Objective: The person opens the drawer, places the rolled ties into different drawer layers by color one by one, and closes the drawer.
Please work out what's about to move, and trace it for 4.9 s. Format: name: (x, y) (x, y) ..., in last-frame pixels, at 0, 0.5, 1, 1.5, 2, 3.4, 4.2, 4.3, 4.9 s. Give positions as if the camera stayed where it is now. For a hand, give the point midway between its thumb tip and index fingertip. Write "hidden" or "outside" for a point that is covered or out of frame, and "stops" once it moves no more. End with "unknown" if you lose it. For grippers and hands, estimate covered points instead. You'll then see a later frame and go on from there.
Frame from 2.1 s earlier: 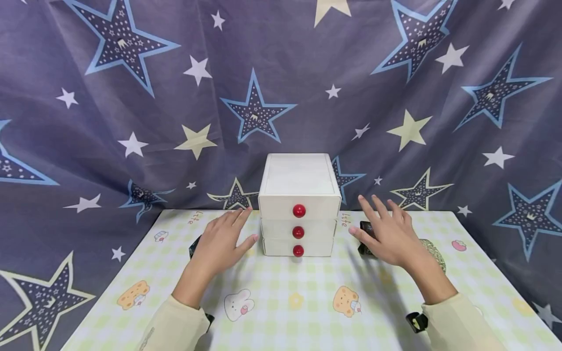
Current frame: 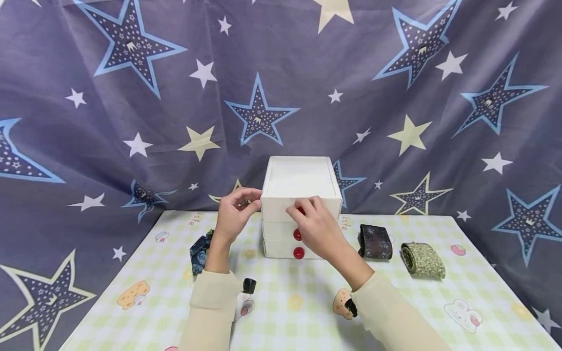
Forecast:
white drawer with red knob: (300, 209) (301, 209) (301, 209) (301, 210) (302, 212) (302, 218) (303, 221) stops
right hand: (286, 212) (289, 212) (288, 212) (289, 215) (289, 218) (288, 226) (289, 234) (288, 235) (288, 240)

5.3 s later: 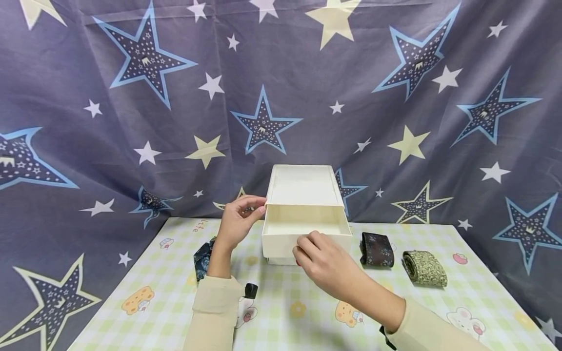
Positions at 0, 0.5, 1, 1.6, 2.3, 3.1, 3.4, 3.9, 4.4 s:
white drawer with red knob: (306, 232) (306, 234) (308, 236) (307, 239) (307, 242) stops
right hand: (291, 250) (291, 251) (292, 256) (293, 261) (293, 268) (293, 276) (293, 278) (333, 262) (381, 248)

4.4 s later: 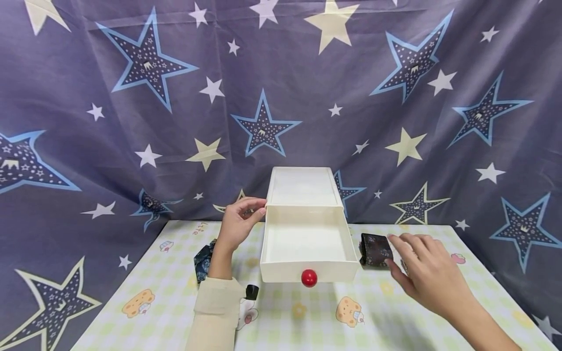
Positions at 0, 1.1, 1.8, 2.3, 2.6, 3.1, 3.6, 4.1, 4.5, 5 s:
green patterned rolled tie: hidden (419, 267) (412, 261) (407, 255) (407, 253) (410, 245) (417, 227) (410, 209) (394, 199) (368, 197)
right hand: (380, 247) (411, 268) (402, 261) (396, 255) (394, 251) (399, 245) (406, 228) (400, 211) (384, 202) (359, 198)

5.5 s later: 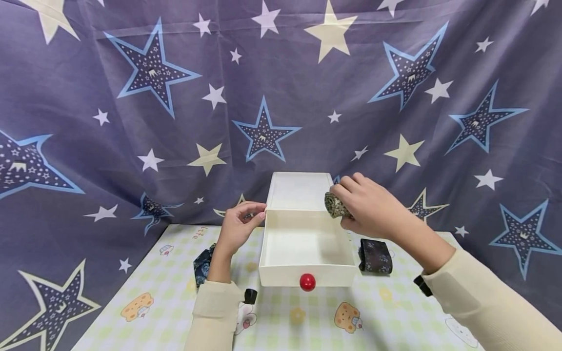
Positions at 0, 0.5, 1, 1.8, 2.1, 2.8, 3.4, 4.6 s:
green patterned rolled tie: (335, 204) (317, 211) (304, 221) (301, 232) (302, 233) (302, 238) stops
right hand: (331, 205) (312, 213) (300, 222) (295, 232) (293, 234) (286, 240) (289, 237) (280, 281)

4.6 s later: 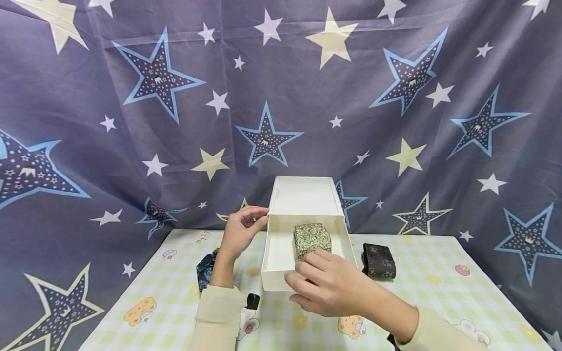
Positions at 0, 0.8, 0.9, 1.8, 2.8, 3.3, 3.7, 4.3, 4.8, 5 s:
white drawer with red knob: (309, 253) (310, 253) (309, 253) (309, 250) (308, 247) (308, 245) (308, 244) (308, 241) stops
right hand: (282, 284) (294, 291) (294, 290) (292, 281) (293, 271) (292, 268) (292, 266) (292, 260) stops

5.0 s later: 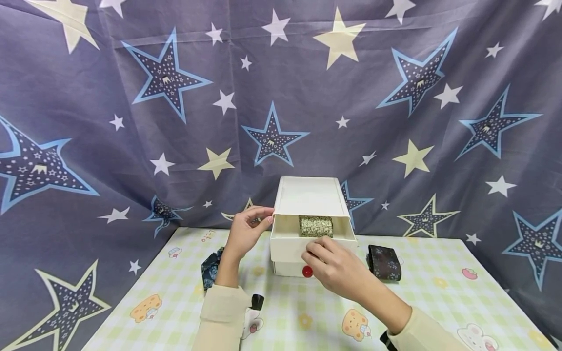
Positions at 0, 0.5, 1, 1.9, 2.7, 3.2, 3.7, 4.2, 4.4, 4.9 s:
white drawer with red knob: (313, 239) (313, 237) (313, 235) (312, 232) (311, 230) stops
right hand: (299, 256) (298, 252) (299, 250) (298, 245) (297, 239) (298, 237) (298, 235) (298, 233) stops

